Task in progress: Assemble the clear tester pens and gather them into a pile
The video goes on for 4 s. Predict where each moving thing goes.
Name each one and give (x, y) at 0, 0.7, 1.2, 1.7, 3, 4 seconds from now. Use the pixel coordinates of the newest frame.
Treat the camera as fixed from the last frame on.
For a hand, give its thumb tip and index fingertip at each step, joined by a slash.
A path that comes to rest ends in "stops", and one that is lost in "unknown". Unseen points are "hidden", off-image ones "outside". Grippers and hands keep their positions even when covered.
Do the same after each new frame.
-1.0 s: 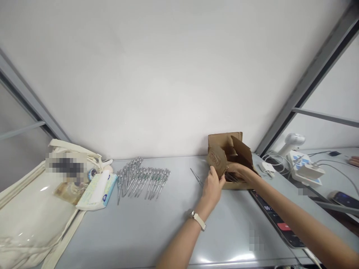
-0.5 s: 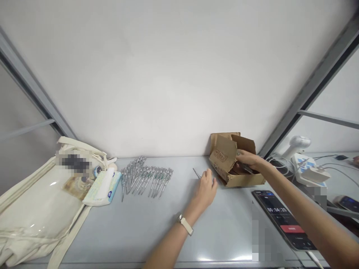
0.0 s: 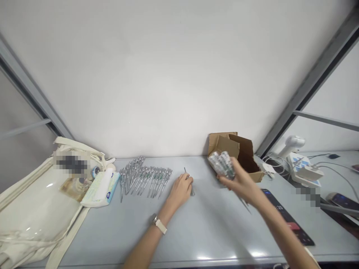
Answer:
single clear tester pen: (190, 182) (179, 174) (178, 172) (178, 172) (178, 173) (176, 175)
bunch of clear tester pens: (219, 171) (193, 178) (195, 175) (197, 181) stops
left hand: (190, 185)/(196, 184) (181, 181)/(185, 179) (186, 183)/(190, 177) (186, 183)/(190, 176) (184, 184)/(189, 176) (175, 185)/(178, 181)

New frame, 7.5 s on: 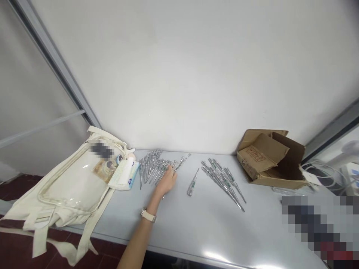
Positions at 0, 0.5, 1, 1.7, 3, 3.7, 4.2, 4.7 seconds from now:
bunch of clear tester pens: (174, 169) (177, 171) (176, 171) (170, 165) (189, 171) (291, 186) hidden hidden
left hand: (176, 174)/(176, 172) (182, 173)/(181, 174) (180, 172)/(181, 172) (174, 170)/(175, 163) (190, 182)/(189, 169) (179, 169)/(183, 170) (179, 170)/(181, 171) (166, 167)/(159, 162)

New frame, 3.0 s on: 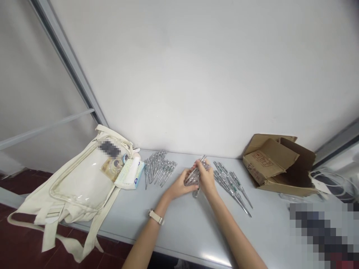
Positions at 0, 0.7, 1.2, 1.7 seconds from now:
bunch of clear tester pens: (196, 173) (300, 193) hidden hidden
left hand: (197, 184)/(195, 171) (186, 170)/(189, 172) (185, 172)/(187, 172) (171, 168)/(164, 163)
right hand: (198, 159)/(198, 162) (284, 170)/(287, 170) unknown

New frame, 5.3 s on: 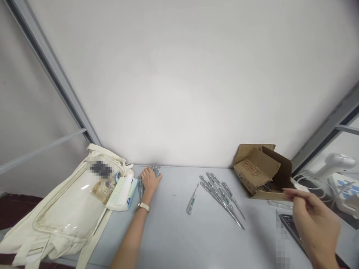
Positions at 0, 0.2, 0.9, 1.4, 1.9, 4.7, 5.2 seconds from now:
bunch of clear tester pens: (153, 173) (156, 173) (169, 173) (180, 176) (179, 187) hidden hidden
left hand: (158, 173)/(151, 169) (161, 173)/(155, 170) (166, 178)/(170, 171) (178, 184)/(177, 172) (179, 189)/(174, 181) (143, 189)/(144, 182) (147, 188)/(144, 179)

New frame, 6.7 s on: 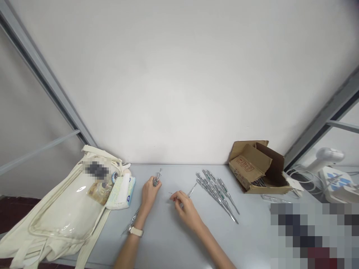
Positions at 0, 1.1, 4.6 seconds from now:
bunch of clear tester pens: (156, 179) (179, 185) hidden
left hand: (158, 181)/(158, 182) (180, 187)/(179, 191) (189, 199)/(189, 196)
right hand: (178, 201)/(171, 202) (188, 178)/(182, 182) (269, 165)/(263, 167)

